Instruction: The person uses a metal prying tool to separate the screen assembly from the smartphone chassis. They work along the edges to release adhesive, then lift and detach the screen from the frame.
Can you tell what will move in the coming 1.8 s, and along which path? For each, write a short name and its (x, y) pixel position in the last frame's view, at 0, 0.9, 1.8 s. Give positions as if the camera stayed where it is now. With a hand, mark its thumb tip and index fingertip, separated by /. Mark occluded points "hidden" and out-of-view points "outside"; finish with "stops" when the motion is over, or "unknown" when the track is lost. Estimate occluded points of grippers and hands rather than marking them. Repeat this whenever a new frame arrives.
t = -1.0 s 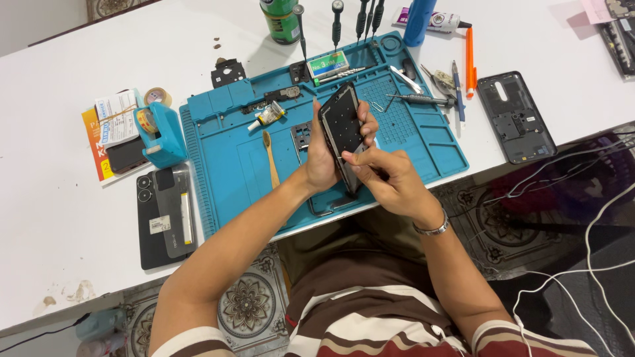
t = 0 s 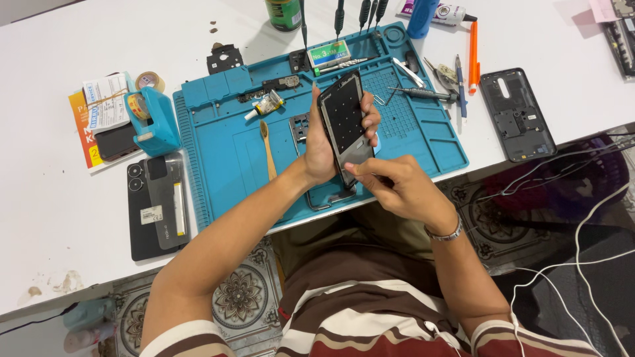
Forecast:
right hand: (354, 176)/(349, 171) (355, 187)/(356, 186) (357, 190)/(357, 190)

